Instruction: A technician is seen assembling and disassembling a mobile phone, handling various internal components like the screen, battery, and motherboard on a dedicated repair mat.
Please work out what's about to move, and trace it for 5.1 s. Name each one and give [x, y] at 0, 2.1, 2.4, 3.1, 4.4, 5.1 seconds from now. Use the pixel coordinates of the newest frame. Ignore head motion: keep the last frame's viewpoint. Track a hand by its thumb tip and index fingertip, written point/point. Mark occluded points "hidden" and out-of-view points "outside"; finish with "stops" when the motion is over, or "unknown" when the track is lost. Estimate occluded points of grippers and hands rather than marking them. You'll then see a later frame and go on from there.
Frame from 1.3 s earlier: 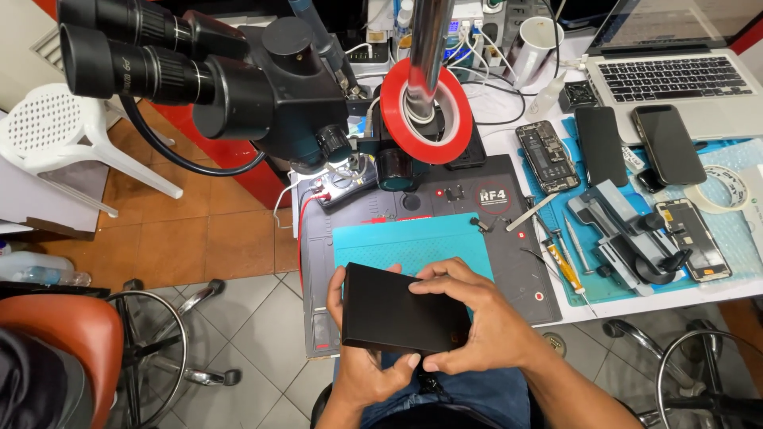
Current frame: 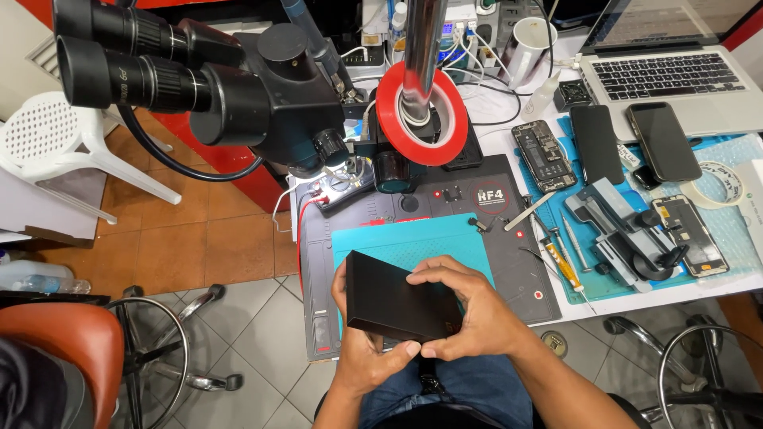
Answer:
black box lid: [401, 298] hidden hidden [702, 204] stops
black box tray with white insert: hidden [390, 315] [380, 322] [374, 303] [367, 295] [368, 295]
white foam sheet: hidden [395, 314] [387, 322] [377, 320] [478, 266] [478, 266]
GX replacement phone screen: hidden [389, 313] [383, 320] [371, 274] [376, 291] [379, 289]
left hand: [415, 338]/[357, 267] [387, 361]/[379, 268] [369, 366]/[384, 269] [346, 323]/[367, 305] [355, 314]/[396, 288] [364, 310]/[380, 336]

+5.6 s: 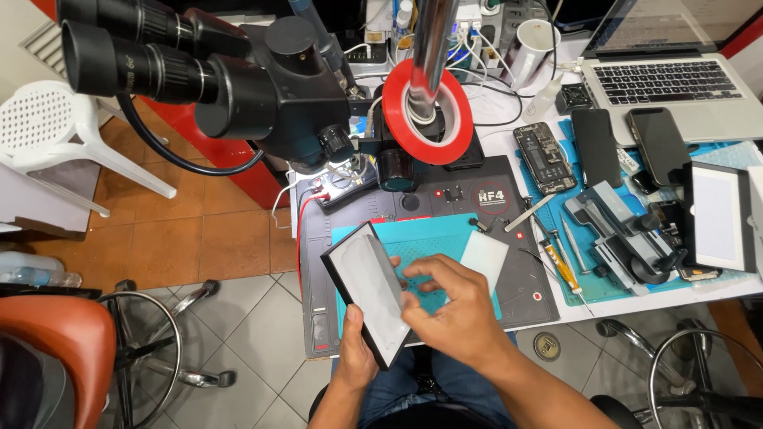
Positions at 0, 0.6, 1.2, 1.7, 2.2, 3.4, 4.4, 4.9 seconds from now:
black box tray with white insert: [368, 293] [230, 333] [447, 347] [739, 206] [727, 208] [706, 207] stops
left hand: [353, 306]/[397, 284] [205, 379]/[232, 288] [460, 396]/[384, 274] [399, 327]/[351, 256] [365, 300]/[369, 293] [360, 286]/[366, 299] [346, 285]/[351, 295] [351, 281]/[351, 300]
right hand: [411, 293]/[405, 272] [418, 291]/[415, 295] [466, 400]/[488, 295] [703, 226]/outside [709, 236]/[725, 278] [424, 307]/[435, 292] [472, 303]/[462, 300] [471, 303]/[460, 298]

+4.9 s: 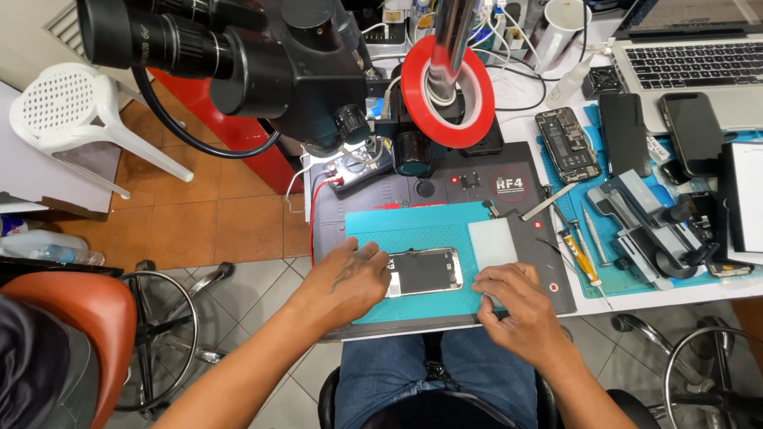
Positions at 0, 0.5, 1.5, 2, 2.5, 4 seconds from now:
left hand: [361, 268]/[361, 287] [373, 263]/[370, 279] [365, 276]/[372, 257] [382, 296]/[377, 258] stops
right hand: [483, 294]/[472, 289] [483, 294]/[473, 288] [408, 295]/[416, 278] [392, 270]/[399, 279] [405, 272]/[411, 277] [435, 267]/[437, 270]

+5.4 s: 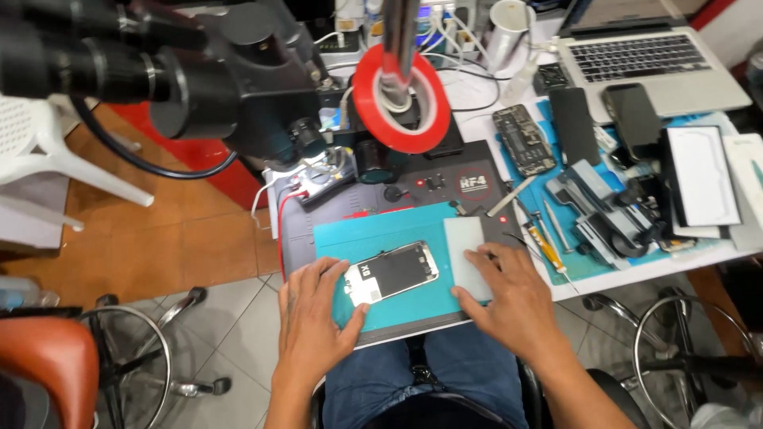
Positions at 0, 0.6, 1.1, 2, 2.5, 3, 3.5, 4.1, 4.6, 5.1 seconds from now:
white foam sheet: [467, 256] [740, 159] [703, 172] stops
GX replacement phone screen: [391, 273] [395, 272] [393, 272] [404, 268] [321, 264] [318, 265] [311, 269] [320, 268] [383, 266] [326, 259]
opened phone body with exposed internals: [523, 141] [523, 141] [523, 141] [523, 141] [523, 141] [520, 137] [479, 190] [391, 293] stops
left hand: [363, 305]/[348, 266] [366, 304]/[352, 268] [376, 302]/[355, 263] [375, 305]/[330, 265] [323, 283]/[328, 283] [316, 288]/[319, 272] [307, 290]/[306, 274] [312, 287]/[310, 274] [370, 276]/[375, 264] [312, 262]/[300, 244]
right hand: [457, 291]/[467, 251] [718, 190]/[754, 164] [544, 236]/[558, 213] [436, 290]/[447, 262] [515, 157]/[550, 121] [505, 158]/[539, 124] [487, 224]/[493, 170] [411, 317]/[390, 257] [424, 257]/[421, 225] [414, 317]/[399, 267]

